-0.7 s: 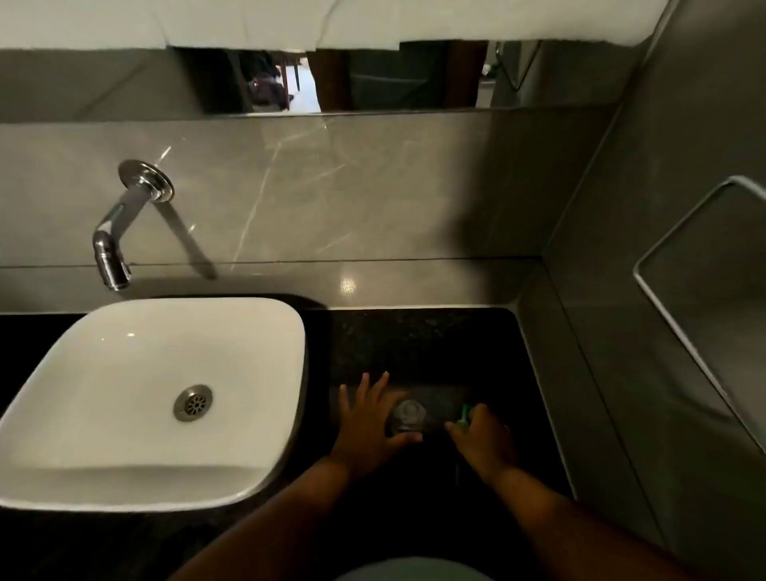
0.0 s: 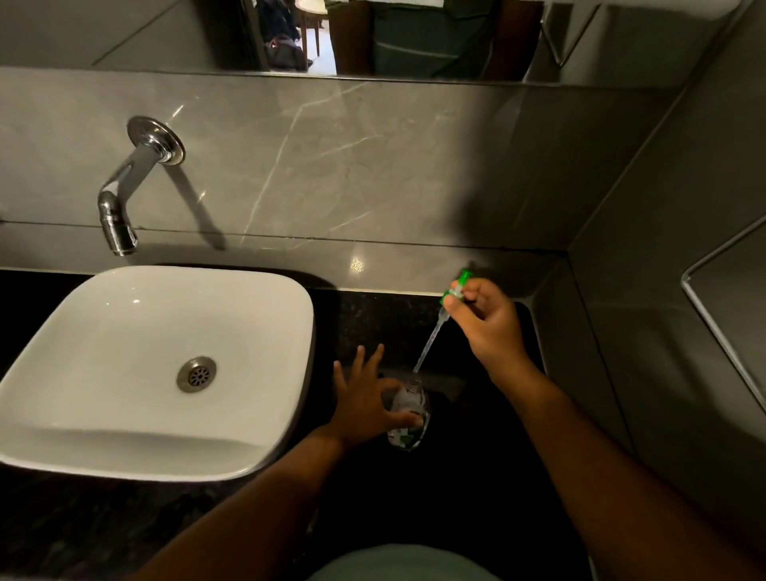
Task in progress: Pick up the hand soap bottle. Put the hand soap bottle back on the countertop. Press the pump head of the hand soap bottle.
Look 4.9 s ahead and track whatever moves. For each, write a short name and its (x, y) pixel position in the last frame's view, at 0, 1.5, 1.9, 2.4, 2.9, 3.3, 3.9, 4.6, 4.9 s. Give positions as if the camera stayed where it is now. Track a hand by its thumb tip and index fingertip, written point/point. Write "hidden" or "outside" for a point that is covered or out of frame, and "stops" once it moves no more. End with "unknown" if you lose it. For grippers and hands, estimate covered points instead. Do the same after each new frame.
clear hand soap bottle: (409, 419) (413, 420) (412, 417) (412, 415) (415, 414) (419, 413) (418, 413) (412, 398) (408, 394)
green soap pump with tube: (455, 294) (420, 376) (421, 375) (416, 374) (416, 372) (415, 368) (420, 367) (418, 380) (414, 385)
left hand: (421, 418)/(406, 389) (426, 424)/(416, 383) (426, 422)/(412, 387) (425, 417)/(408, 384) (427, 414)/(413, 380) (427, 412)/(418, 374) (426, 409)/(413, 382) (417, 400)/(408, 372) (412, 400)/(404, 372)
right hand: (445, 300)/(456, 293) (402, 392)/(431, 351) (401, 393)/(427, 350) (412, 389)/(432, 346) (415, 386)/(428, 348) (411, 384)/(417, 348) (413, 381)/(416, 367) (408, 397)/(438, 350) (406, 406)/(430, 362)

